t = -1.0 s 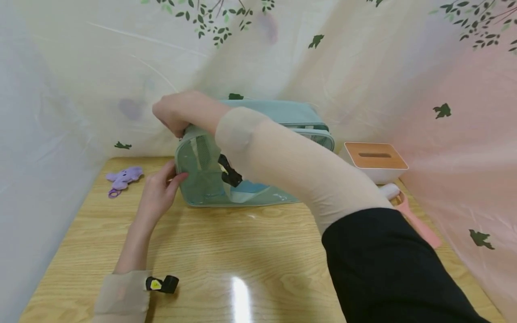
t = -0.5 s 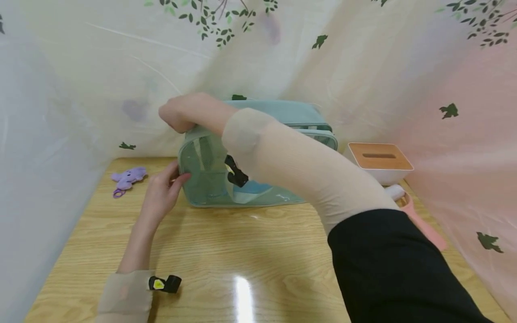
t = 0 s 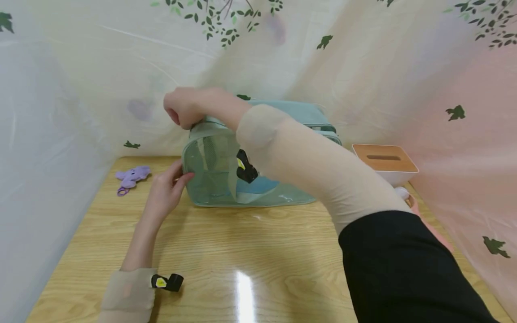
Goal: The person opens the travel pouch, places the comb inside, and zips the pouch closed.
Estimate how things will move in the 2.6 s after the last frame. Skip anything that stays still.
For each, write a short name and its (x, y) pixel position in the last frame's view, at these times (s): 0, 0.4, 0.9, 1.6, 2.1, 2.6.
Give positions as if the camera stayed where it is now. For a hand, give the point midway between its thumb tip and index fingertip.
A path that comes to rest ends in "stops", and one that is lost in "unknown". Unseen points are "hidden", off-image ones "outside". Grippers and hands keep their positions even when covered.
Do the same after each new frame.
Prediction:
right hand: (187, 120) (192, 121) (194, 117) (205, 109) (217, 106) (233, 106)

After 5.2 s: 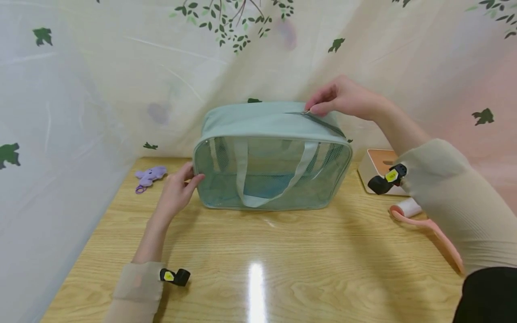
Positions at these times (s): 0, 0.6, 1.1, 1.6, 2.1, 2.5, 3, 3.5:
right hand: (309, 111) (324, 116) (337, 123) (344, 131) (349, 138) (348, 143) (349, 148) (350, 155)

